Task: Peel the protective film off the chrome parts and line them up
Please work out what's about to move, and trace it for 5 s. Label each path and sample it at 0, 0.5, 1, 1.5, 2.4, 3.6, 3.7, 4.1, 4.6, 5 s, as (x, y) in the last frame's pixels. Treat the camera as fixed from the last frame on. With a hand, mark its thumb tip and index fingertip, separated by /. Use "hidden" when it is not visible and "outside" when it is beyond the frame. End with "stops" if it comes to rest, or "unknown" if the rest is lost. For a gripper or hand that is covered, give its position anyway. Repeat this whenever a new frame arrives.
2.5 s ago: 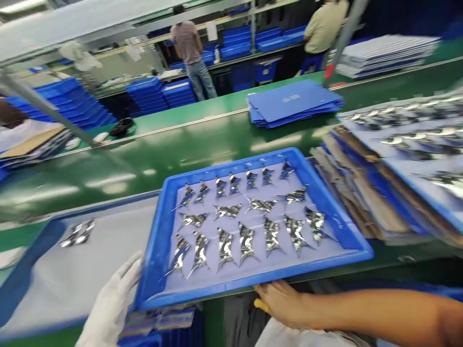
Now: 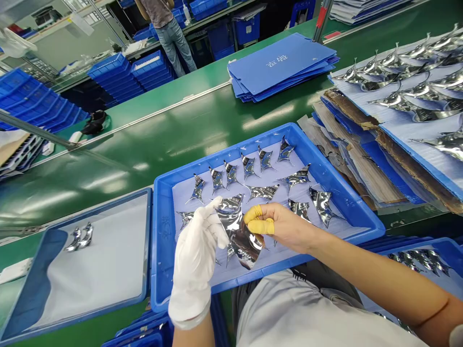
pointed chrome part: (242, 237) (237, 240) (237, 242) (228, 238) (238, 251) (240, 252) (239, 254) (239, 250) (234, 247) (233, 253)
left hand: (201, 211)/(217, 201) (214, 222)/(215, 206) (231, 232)/(218, 201) (214, 232)/(212, 209) (222, 226)/(219, 206) (231, 225)/(223, 206) unknown
right hand: (245, 229)/(249, 230) (241, 234)/(245, 236) (240, 234)/(244, 236) (244, 252)/(237, 258) (245, 242)/(249, 244) (244, 236)/(251, 243) (243, 238)/(250, 243) (242, 235)/(246, 239) (243, 233)/(246, 239) (238, 248)/(245, 250)

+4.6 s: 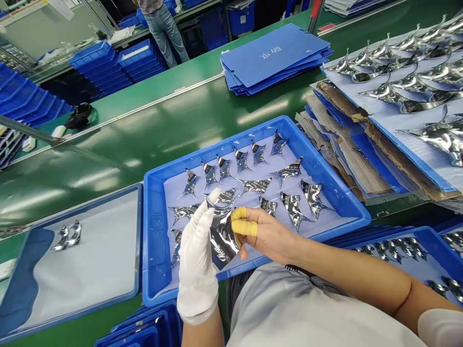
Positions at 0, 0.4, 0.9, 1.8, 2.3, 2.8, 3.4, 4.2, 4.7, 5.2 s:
pointed chrome part: (223, 238) (223, 243) (232, 247) (234, 228) (224, 224) (219, 228) (165, 191) (170, 182) stops
pointed chrome part: (190, 182) (190, 182) (190, 182) (190, 182) (190, 182) (190, 182) (190, 182) (191, 187) (228, 232) (222, 230)
right hand: (231, 224)/(236, 231) (226, 238)/(234, 241) (223, 248)/(233, 247) (240, 247)/(233, 251) (230, 248)/(232, 248) (229, 231)/(230, 236) (236, 224)/(231, 227) (240, 217)/(233, 217) (236, 229)/(234, 233) (238, 242)/(231, 249)

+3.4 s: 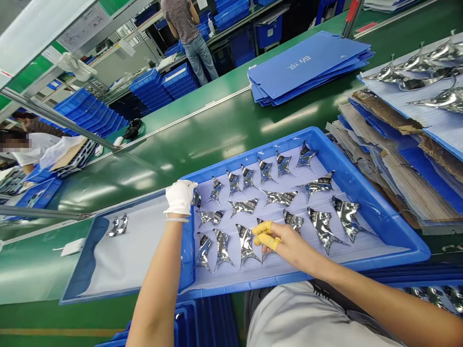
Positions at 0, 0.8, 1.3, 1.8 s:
pointed chrome part: (195, 198) (205, 193) stops
pointed chrome part: (216, 190) (218, 196) (252, 245) (247, 242)
left hand: (196, 183)/(191, 186) (210, 198)/(210, 193) (226, 216)/(234, 212) (239, 235)/(232, 212)
right hand: (259, 237)/(254, 239) (264, 231)/(256, 229) (260, 243)/(257, 246) (263, 256)/(255, 263)

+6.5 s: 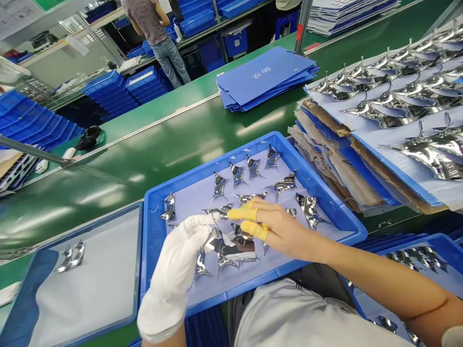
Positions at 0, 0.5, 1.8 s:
left hand: (210, 227)/(213, 219) (232, 241)/(214, 207) (212, 231)/(214, 218)
right hand: (242, 227)/(229, 226) (235, 240)/(240, 240) (232, 249)/(238, 254)

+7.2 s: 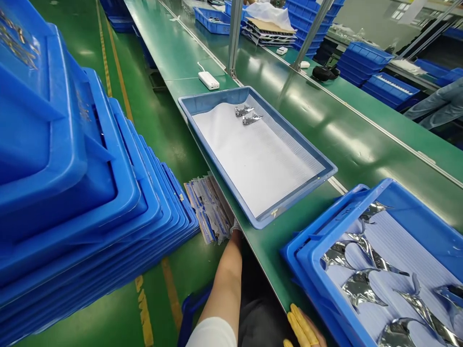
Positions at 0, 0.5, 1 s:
brown cardboard sheet: (223, 204) (218, 202) (211, 198)

